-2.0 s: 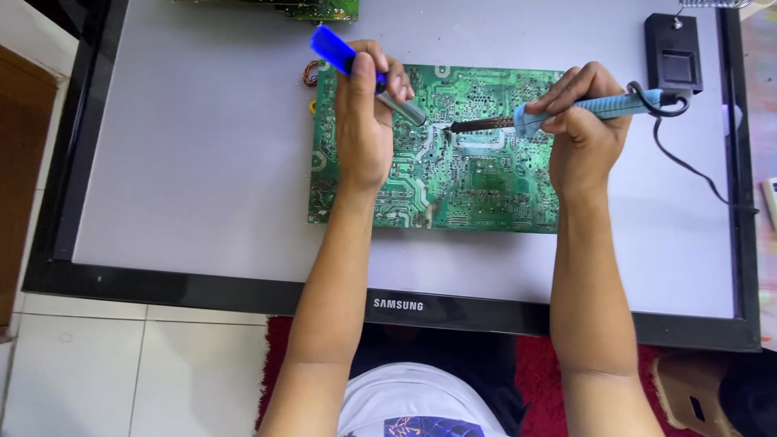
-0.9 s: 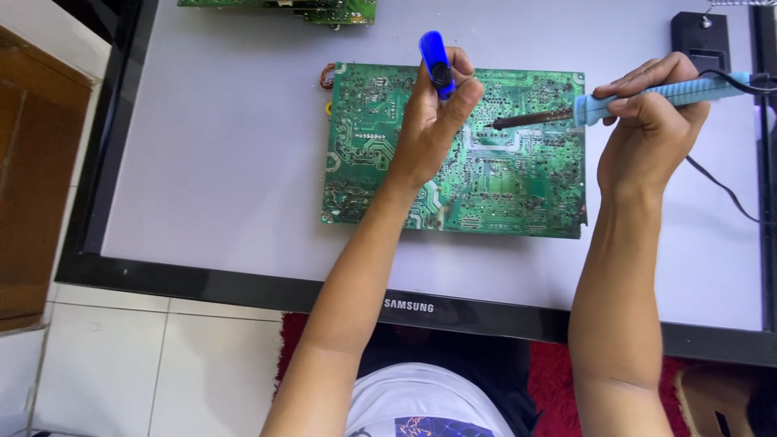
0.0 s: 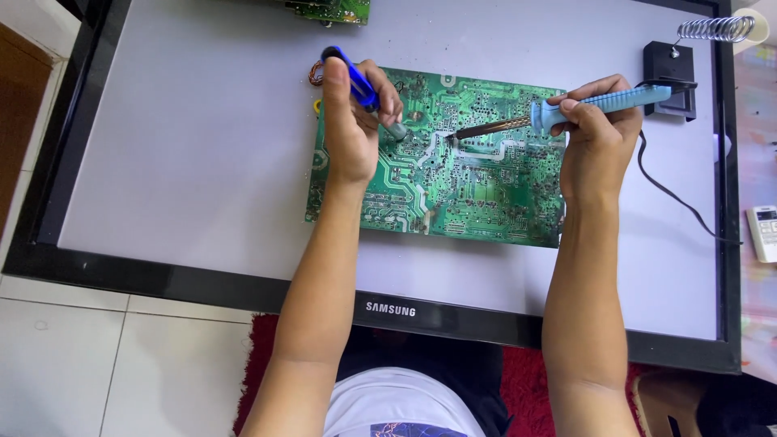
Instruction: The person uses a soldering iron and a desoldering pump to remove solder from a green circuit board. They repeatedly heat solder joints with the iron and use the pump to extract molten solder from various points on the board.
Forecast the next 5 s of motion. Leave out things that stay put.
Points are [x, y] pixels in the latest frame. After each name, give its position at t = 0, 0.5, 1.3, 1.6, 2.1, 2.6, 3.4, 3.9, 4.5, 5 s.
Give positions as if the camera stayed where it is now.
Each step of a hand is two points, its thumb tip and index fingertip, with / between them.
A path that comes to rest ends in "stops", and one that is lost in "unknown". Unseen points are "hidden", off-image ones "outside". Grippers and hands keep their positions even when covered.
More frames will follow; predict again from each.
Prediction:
light blue soldering iron: [559, 114] [554, 114] [539, 111] [542, 113] [557, 115] [597, 108] [564, 108] [558, 108] stops
blue and silver desoldering pump: [368, 97] [377, 96] [375, 85] [391, 86] [428, 89] [408, 78] [392, 97] [401, 99] stops
left hand: [340, 69]/[385, 110] [367, 65]/[400, 97] [357, 59]/[391, 67] [373, 59]/[405, 67] [420, 64]/[449, 73] [434, 68]/[436, 51] [401, 81]/[423, 87] [405, 82]/[431, 98] [411, 83]/[434, 109] [403, 80]/[429, 102]
right hand: [566, 107]/[577, 104] [555, 101]/[569, 104] [525, 103]/[546, 97] [527, 108]/[545, 102] [547, 107]/[563, 102] [595, 93]/[611, 95] [573, 88]/[582, 93] [562, 85]/[578, 90] [552, 81]/[580, 89] [553, 93]/[577, 92]

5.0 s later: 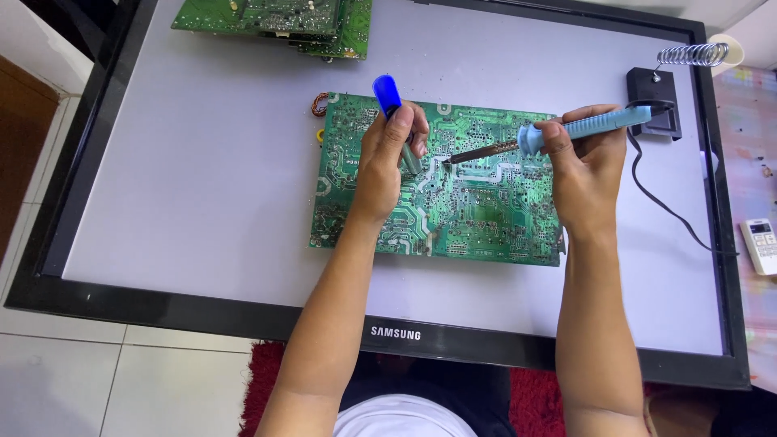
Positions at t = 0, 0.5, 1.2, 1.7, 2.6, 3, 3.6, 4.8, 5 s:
light blue soldering iron: [548, 136] [550, 135] [574, 137] [567, 137] [554, 136] [555, 136] [554, 137] [542, 143] [536, 144]
blue and silver desoldering pump: [399, 129] [406, 115] [432, 116] [396, 119] [376, 124] [363, 134] [352, 139] [350, 119] [373, 120]
left hand: [403, 112]/[428, 131] [397, 94]/[426, 101] [437, 98]/[459, 98] [395, 117]/[424, 127] [355, 92]/[390, 102] [317, 94]/[341, 107] [324, 109]/[329, 106] [344, 107]/[359, 105] [370, 109]/[386, 109]
right hand: [545, 119]/[567, 118] [551, 118]/[572, 120] [579, 120]/[598, 117] [573, 120]/[590, 119] [565, 117]/[581, 118] [562, 120]/[581, 119] [564, 120]/[578, 120] [536, 133]/[563, 126] [526, 137]/[545, 129]

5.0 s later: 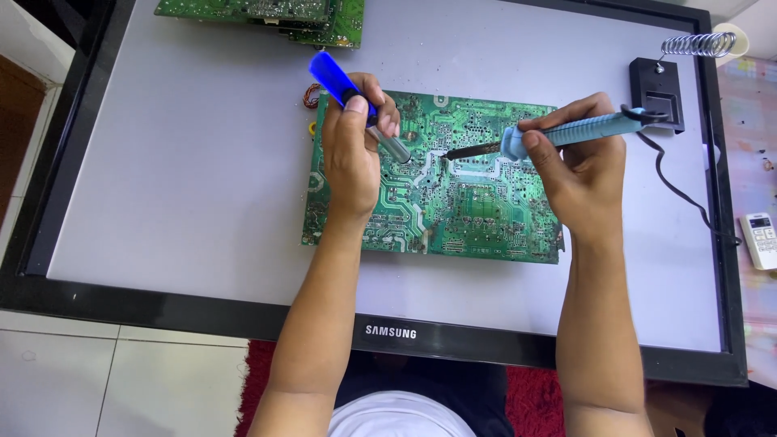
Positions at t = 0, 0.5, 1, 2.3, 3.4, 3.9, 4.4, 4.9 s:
light blue soldering iron: [535, 140] [526, 143] [563, 135] [554, 131] [549, 128] [558, 133] [585, 126] [558, 126]
blue and silver desoldering pump: [365, 114] [381, 113] [427, 105] [311, 114] [395, 99] [427, 104] [441, 105] [308, 101]
left hand: [362, 103]/[379, 102] [377, 99]/[395, 100] [428, 93]/[450, 97] [259, 89]/[329, 132] [407, 81]/[426, 82] [440, 83]/[457, 86] [467, 105]/[468, 85] [273, 83]/[324, 87]
right hand: [526, 132]/[546, 123] [513, 133]/[528, 129] [561, 123]/[582, 120] [556, 112]/[575, 114] [554, 108]/[577, 114] [568, 109]/[586, 115] [599, 105]/[614, 110] [571, 100]/[583, 109]

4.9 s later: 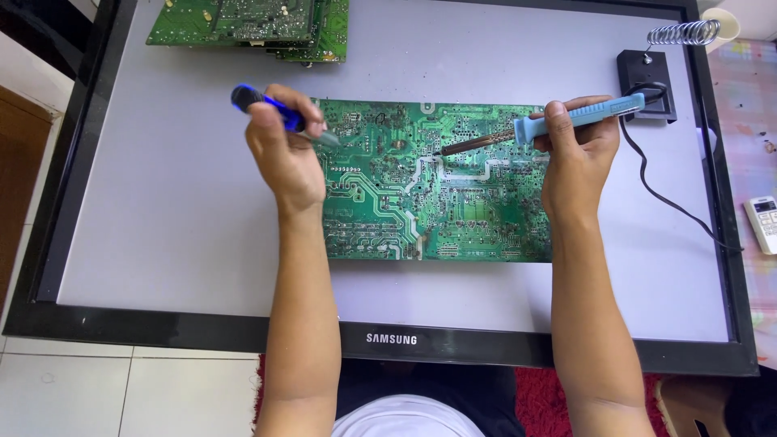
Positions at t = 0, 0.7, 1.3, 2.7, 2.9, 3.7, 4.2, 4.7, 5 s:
light blue soldering iron: [543, 126] [551, 135] [543, 135] [514, 173] [511, 180] [514, 178] [519, 177] [522, 174] [533, 159]
blue and silver desoldering pump: [291, 120] [283, 117] [287, 115] [342, 109] [359, 105] [379, 99] [387, 101] [394, 103] [395, 103]
left hand: [256, 106]/[307, 106] [267, 93]/[288, 79] [259, 92]/[290, 98] [332, 90]/[351, 89] [351, 87]/[371, 84] [390, 86]/[393, 72] [395, 90]/[397, 75] [414, 95]/[403, 78] [416, 96]/[409, 81]
right hand: [554, 100]/[567, 108] [574, 118]/[584, 116] [563, 121]/[574, 121] [518, 198]/[521, 183] [514, 208]/[517, 193] [520, 209]/[521, 195] [524, 205]/[525, 194] [530, 205]/[531, 187] [546, 172]/[550, 161]

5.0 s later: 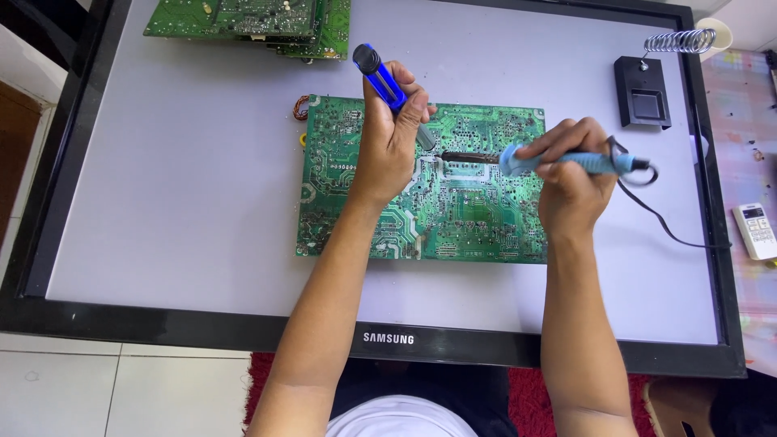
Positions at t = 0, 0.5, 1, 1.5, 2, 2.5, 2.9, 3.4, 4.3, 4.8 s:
light blue soldering iron: [534, 160] [555, 136] [545, 136] [538, 123] [539, 123] [543, 124] [543, 124] [543, 124] [574, 119] [547, 124]
blue and silver desoldering pump: [398, 102] [346, 111] [362, 106] [358, 105] [384, 109] [406, 105] [408, 106] [409, 106] [413, 100] [315, 105]
left hand: [419, 95]/[413, 80] [270, 91]/[349, 126] [365, 81]/[382, 78] [357, 82]/[368, 93] [383, 90]/[406, 91] [411, 85]/[429, 87] [414, 85]/[429, 87] [416, 86]/[431, 89] [438, 92]/[442, 80] [254, 81]/[329, 120]
right hand: [546, 173]/[551, 162] [588, 113]/[581, 121] [576, 113]/[574, 123] [553, 99]/[568, 101] [558, 98]/[573, 105] [561, 99]/[575, 106] [560, 99]/[573, 105] [562, 99]/[573, 106] [608, 92]/[609, 104] [576, 95]/[576, 108]

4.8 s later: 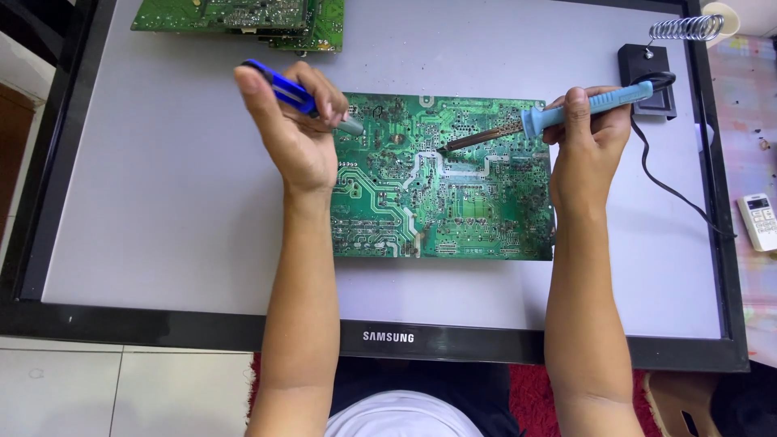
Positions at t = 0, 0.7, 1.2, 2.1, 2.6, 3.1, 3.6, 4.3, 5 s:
light blue soldering iron: [549, 118] [542, 123] [539, 128] [564, 122] [575, 123] [570, 125] [565, 125] [552, 130] [545, 127]
blue and silver desoldering pump: [307, 103] [346, 97] [369, 99] [425, 106] [362, 88] [333, 100] [342, 99] [347, 93] [319, 99]
left hand: [242, 80]/[322, 118] [339, 70]/[364, 89] [366, 74]/[390, 90] [428, 92]/[455, 102] [391, 82]/[389, 68] [316, 73]/[355, 84] [335, 73]/[352, 89] [335, 69]/[352, 85] [316, 70]/[327, 64]
right hand: [579, 88]/[579, 101] [559, 103]/[569, 107] [548, 111]/[563, 110] [585, 99]/[595, 103] [595, 102]/[603, 104] [590, 102]/[599, 104] [579, 100]/[588, 101] [553, 110]/[569, 111] [543, 105]/[558, 105]

